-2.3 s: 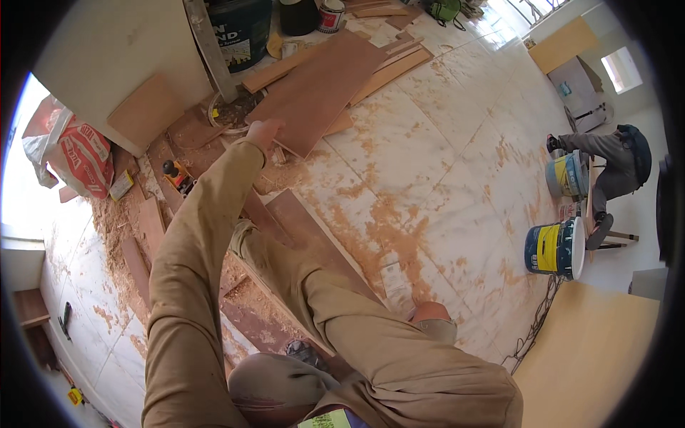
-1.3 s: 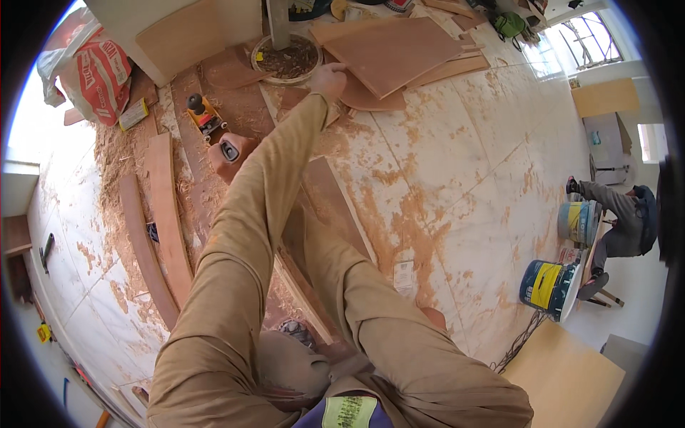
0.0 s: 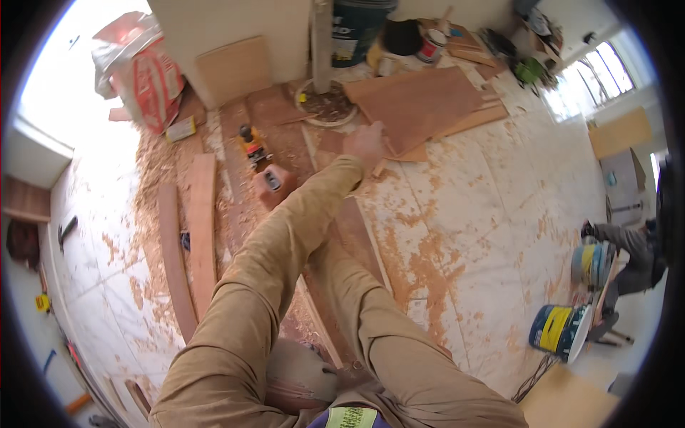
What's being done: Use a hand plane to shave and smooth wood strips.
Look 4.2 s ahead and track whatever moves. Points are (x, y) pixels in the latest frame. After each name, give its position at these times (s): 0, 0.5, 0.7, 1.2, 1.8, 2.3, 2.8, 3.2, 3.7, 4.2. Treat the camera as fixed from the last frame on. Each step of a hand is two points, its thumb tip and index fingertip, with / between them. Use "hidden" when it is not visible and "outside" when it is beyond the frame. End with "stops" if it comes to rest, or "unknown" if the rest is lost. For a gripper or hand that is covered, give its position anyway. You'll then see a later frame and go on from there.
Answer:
yellow hand plane: (255, 150) (254, 152) (255, 150) (256, 149) (258, 148) (256, 150) (250, 149) (463, 101) (442, 82) (434, 86)
small narrow wood block: (379, 168) (379, 168) (379, 168) (379, 168) (393, 157) (389, 163) (386, 169) stops
left hand: (382, 138)/(378, 133) (242, 122)/(242, 114) (245, 112)/(244, 105) (382, 168)/(381, 156) (384, 162)/(383, 148) (398, 170)/(393, 156) (248, 245)/(251, 237) (325, 151)/(328, 142) (385, 93)/(379, 87) (259, 210)/(222, 213)
right hand: (255, 173)/(262, 178) (267, 170)/(273, 180) (266, 172)/(272, 182) (257, 172)/(263, 177) (252, 174)/(261, 181) (253, 173)/(262, 181) (263, 176)/(273, 183) (444, 122)/(449, 122) (421, 84)/(422, 77) (446, 68)/(448, 66)

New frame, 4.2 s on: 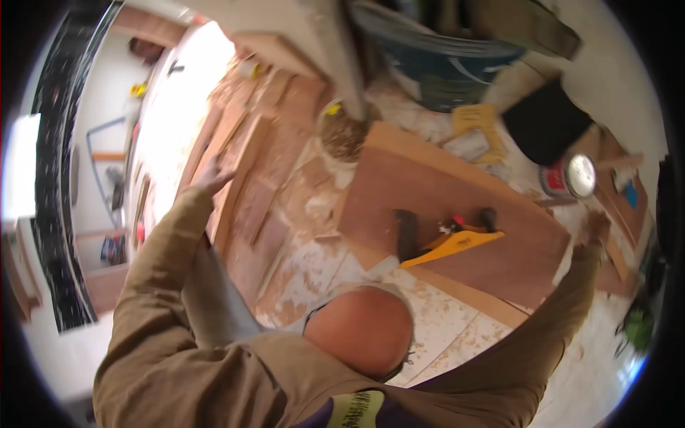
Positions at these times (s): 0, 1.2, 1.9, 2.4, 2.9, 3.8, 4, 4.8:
yellow hand plane: (449, 238) (449, 238) (449, 238) (449, 238) (449, 238) (320, 292) (219, 282) (200, 276)
long pale wood strip: (241, 177) (271, 145) (276, 142) (276, 142) (256, 204) (275, 217) (284, 215) (271, 194)
short reddish wood slat: (612, 251) (288, 130) (282, 123) (248, 118) (265, 153) stops
left hand: (234, 173)/(221, 154) (258, 173)/(257, 168) (259, 171)/(258, 166) (260, 165)/(256, 156) (269, 151)/(268, 138) (280, 152)/(277, 136) (274, 142)/(271, 124) (187, 244)/(193, 237)
right hand: (588, 217)/(594, 217) (340, 160)/(346, 150) (335, 148)/(338, 136) (304, 131)/(297, 110) (404, 267)/(420, 264) (339, 311)/(346, 315) (238, 304)/(236, 309) (205, 286)/(209, 290)

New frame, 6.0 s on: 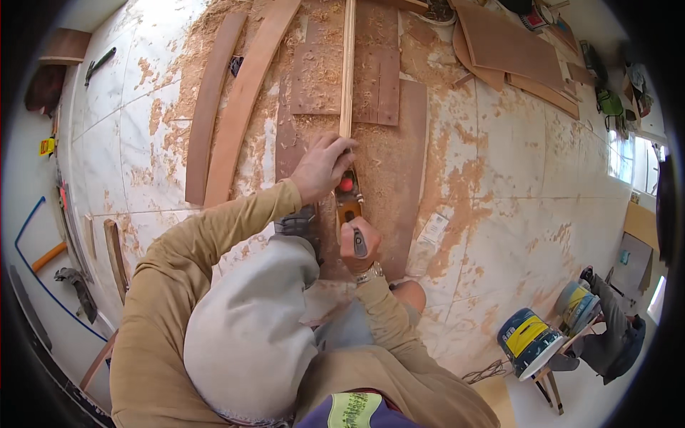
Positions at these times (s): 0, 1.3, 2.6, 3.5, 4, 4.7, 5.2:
yellow hand plane: (348, 193) (354, 123) outside (359, 68) (363, 43) (350, 57) (351, 152)
long pale wood strip: (348, 91) (348, 137) (349, 115) (351, 118) (351, 122) (350, 132) (355, 91)
left hand: (350, 156)/(353, 144) (346, 232)/(336, 196) (340, 247)/(335, 209) (346, 244)/(337, 212) stops
right hand: (347, 221)/(350, 230) (356, 151)/(357, 161) outside/(356, 9) (362, 90)/(362, 103) (370, 71)/(366, 85) (355, 83)/(355, 96) (359, 176)/(358, 188)

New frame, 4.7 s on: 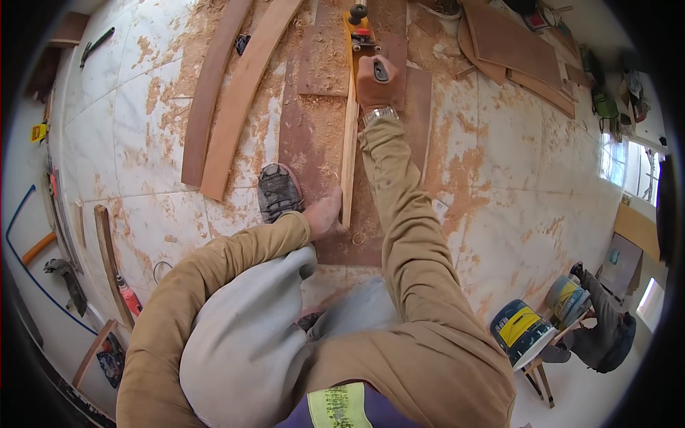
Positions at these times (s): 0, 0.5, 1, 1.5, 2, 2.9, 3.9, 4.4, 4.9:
yellow hand plane: (361, 41) (359, 133) (354, 186) (360, 149) (363, 50) (353, 194) (400, 1) (442, 227) (495, 247)
long pale wood strip: (351, 118) (356, 77) (355, 100) (355, 84) (350, 112) (354, 105) (353, 90) (354, 79) (354, 83)
left hand: (344, 226)/(340, 196) (345, 224)/(341, 194) (348, 224)/(342, 194) (345, 224)/(341, 191) (345, 225)/(339, 194) (349, 226)/(341, 197) (347, 226)/(339, 192) (352, 198)/(339, 174) (354, 192)/(334, 169)
right hand: (366, 65)/(365, 78) (366, 157)/(364, 169) (359, 207)/(361, 216) (365, 176)/(365, 185) (369, 75)/(367, 85) (359, 210)/(360, 218) (410, 20)/(405, 33) (444, 246)/(436, 255) (502, 261)/(493, 268)

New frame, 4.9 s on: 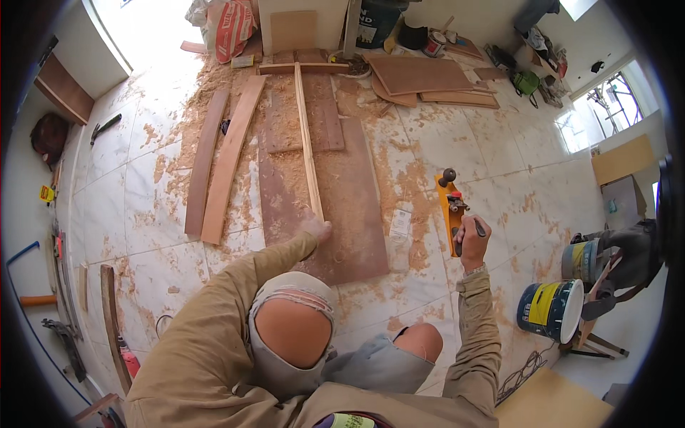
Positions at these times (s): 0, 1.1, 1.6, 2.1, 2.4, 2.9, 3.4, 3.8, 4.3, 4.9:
yellow hand plane: (453, 209) (474, 202) (483, 221) (493, 243) (492, 241) (491, 234) (499, 245) (513, 242) (400, 194) (375, 226)
long pale wood strip: (306, 141) (288, 127) (309, 124) (327, 118) (325, 117) (312, 122) (307, 163) (305, 135) (309, 146) (309, 145)
left hand: (328, 226)/(308, 215) (293, 143)/(314, 155) (318, 142)/(333, 148) (337, 142)/(351, 145) (334, 140)/(348, 143) (311, 143)/(326, 141) (328, 233)/(318, 209) (322, 209)/(316, 193) (322, 223)/(304, 202) (325, 222)/(305, 199)
right hand: (466, 217)/(463, 228) (487, 193)/(479, 199) (496, 210)/(489, 214) (506, 236)/(501, 236) (505, 233)/(501, 235) (506, 224)/(499, 228) (512, 233)/(506, 239) (523, 233)/(522, 241) (426, 199)/(424, 210) (393, 240)/(391, 251)

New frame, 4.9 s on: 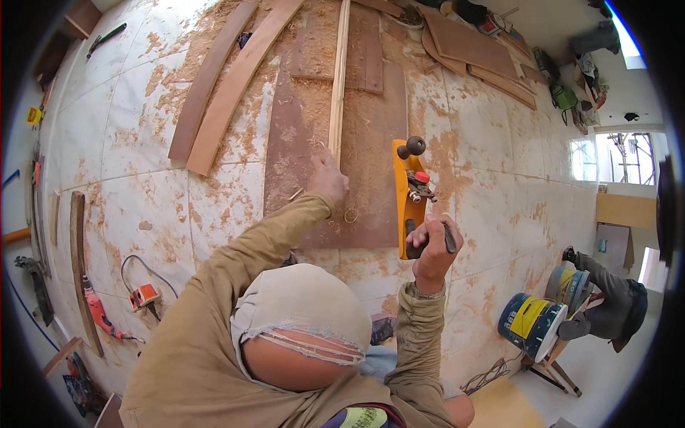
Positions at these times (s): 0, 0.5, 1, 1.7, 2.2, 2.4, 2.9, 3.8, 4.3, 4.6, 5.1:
yellow hand plane: (413, 193) (402, 183) (392, 105) (394, 111) (394, 110) (396, 108) (396, 104) (518, 275) (506, 269) (505, 267) (505, 277)
long pale wood strip: (339, 80) (339, 79) (332, 93) (332, 93) (332, 93) (332, 93) (332, 93) (338, 73) (363, 34) (372, 36) (380, 35)
short reddish wood slat: (377, 5) (377, 5) (377, 5) outside (363, 1) outside stops
left hand: (340, 172)/(322, 140) (340, 174)/(324, 144) (317, 164)/(299, 139) outside (315, 3)/outside outside (341, 232)/(329, 182) (340, 175)/(332, 136) (407, 104)/(363, 57) (423, 104)/(378, 60) (430, 99)/(385, 69)
right hand: (431, 215)/(425, 227) (423, 209)/(415, 222) (386, 123)/(388, 132) (391, 130)/(391, 139) (390, 129)/(390, 139) (393, 127)/(391, 137) (395, 118)/(393, 128) (530, 269)/(524, 272) (520, 264)/(513, 269) (519, 262)/(512, 268) (519, 270)/(511, 280)

